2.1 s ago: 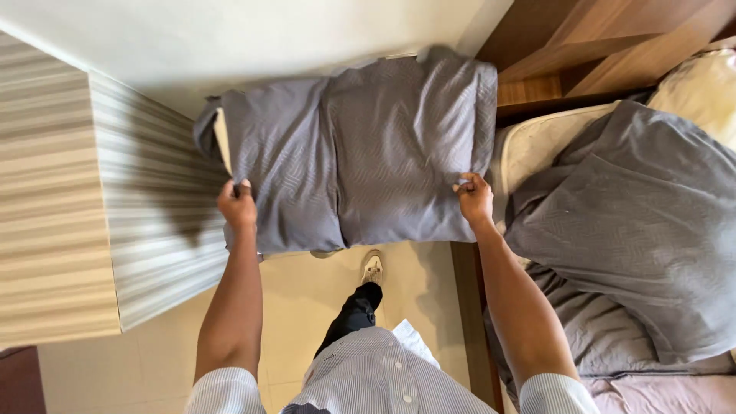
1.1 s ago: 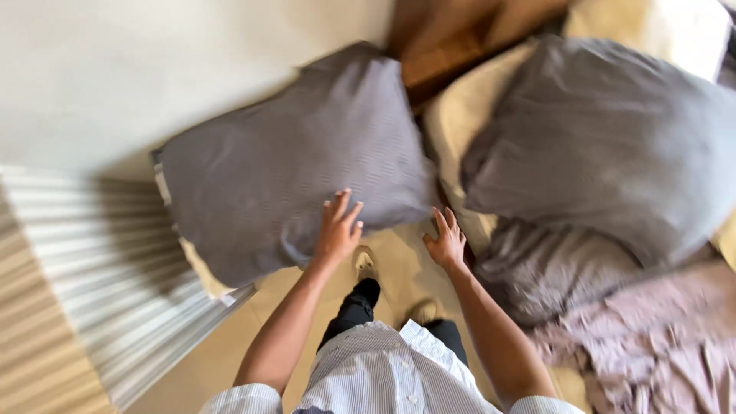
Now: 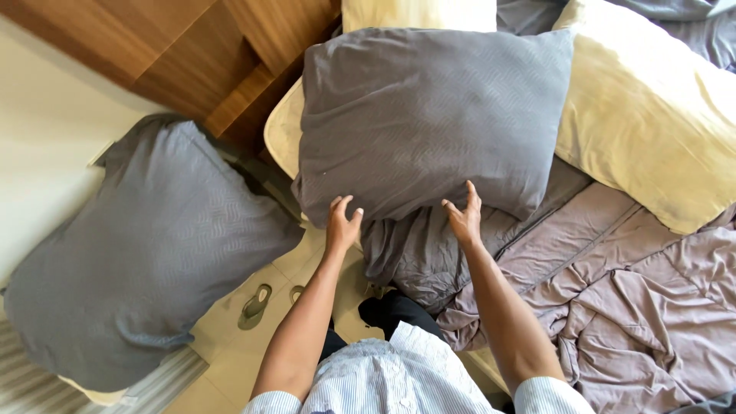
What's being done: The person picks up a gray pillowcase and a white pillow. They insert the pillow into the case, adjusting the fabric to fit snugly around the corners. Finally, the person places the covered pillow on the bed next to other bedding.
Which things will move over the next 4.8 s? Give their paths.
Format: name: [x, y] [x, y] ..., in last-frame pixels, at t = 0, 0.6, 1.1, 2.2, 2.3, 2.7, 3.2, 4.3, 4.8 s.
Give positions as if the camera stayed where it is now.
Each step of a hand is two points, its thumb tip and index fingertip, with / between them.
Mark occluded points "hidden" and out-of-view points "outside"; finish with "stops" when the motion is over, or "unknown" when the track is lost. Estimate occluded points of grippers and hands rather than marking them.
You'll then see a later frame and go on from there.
gray-cased pillow: [431, 124] [430, 103] [425, 81] [431, 91] [417, 104] [316, 225] [218, 320] [177, 309] [169, 155]
left hand: [360, 209]/[350, 195] [384, 196]/[369, 165] [349, 134]/[311, 102] [316, 116]/[309, 122] [297, 144]/[289, 153] [216, 276]/[210, 283] outside [168, 347]/[140, 330] [237, 317]/[216, 289]
right hand: [444, 201]/[470, 179] [451, 166]/[470, 168] [476, 136]/[528, 99] [553, 135]/[562, 127] [545, 148]/[553, 138] [436, 226]/[443, 217] [338, 285]/[346, 279] [253, 304]/[243, 268] [309, 300]/[315, 271]

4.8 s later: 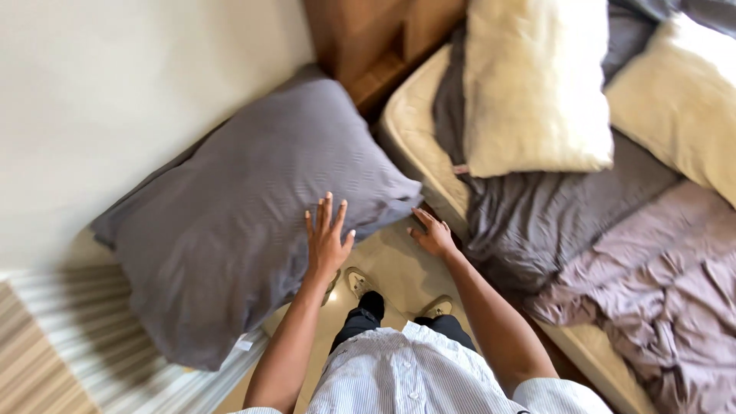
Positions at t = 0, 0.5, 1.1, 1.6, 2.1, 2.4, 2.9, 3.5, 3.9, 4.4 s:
bare white pillow with tag: [538, 75] [538, 75] [538, 75] [538, 75] [545, 16] [568, 19] outside outside outside [725, 109]
left hand: [353, 231]/[342, 200] [407, 236]/[412, 206] [427, 209]/[437, 186] [445, 175]/[448, 154] [432, 131]/[413, 133] [454, 131]/[439, 136] [541, 131]/[531, 142] [629, 150]/[607, 154] [690, 254]/[697, 244] [526, 197]/[524, 187]
right hand: [408, 231]/[413, 206] [467, 273]/[473, 262] [480, 274]/[488, 269] [496, 232]/[505, 229] [501, 263]/[507, 263] [495, 256]/[499, 256] [533, 213]/[589, 200] [562, 190]/[600, 171] [557, 232]/[561, 233] [584, 242]/[612, 245]

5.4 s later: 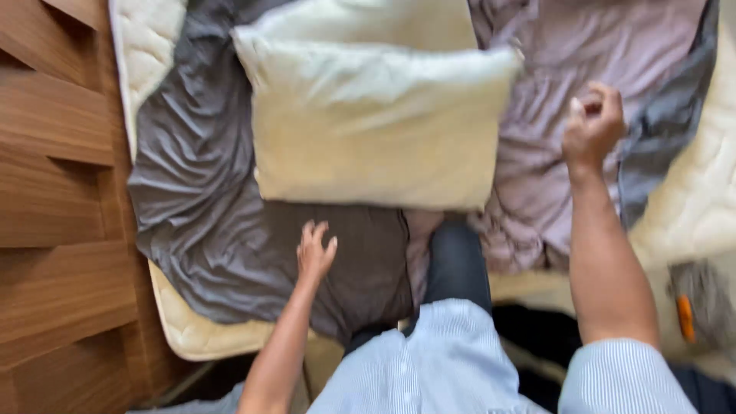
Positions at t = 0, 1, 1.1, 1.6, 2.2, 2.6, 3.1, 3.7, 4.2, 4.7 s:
bare white pillow with tag: [377, 127] [349, 106] stops
gray pillowcase: hidden outside outside outside outside outside outside outside [460, 0] [407, 102]
left hand: [334, 241]/[325, 225] [421, 97]/[416, 64] [422, 97]/[417, 64] [421, 94]/[411, 61] [416, 84]/[406, 55] [416, 78]/[409, 48] [418, 72]/[409, 45] [413, 62]/[402, 54] [400, 134]/[393, 135] [357, 240]/[340, 237]
right hand: [578, 105]/[587, 89] [448, 47]/[450, 31] [450, 34]/[453, 22] outside/[448, 2] [453, 6]/[452, 8] [440, 6]/outside [454, 3]/outside [458, 55]/[457, 43] [404, 178]/[398, 178] [387, 142]/[383, 140]

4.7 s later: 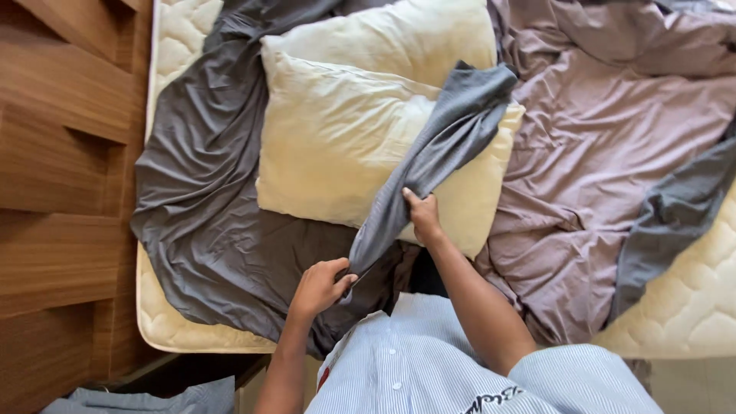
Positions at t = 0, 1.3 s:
gray pillowcase: [435, 155] [401, 169]
left hand: [356, 277]/[340, 271] [372, 225]/[359, 192]
right hand: [407, 189]/[403, 186] [389, 190]/[389, 186]

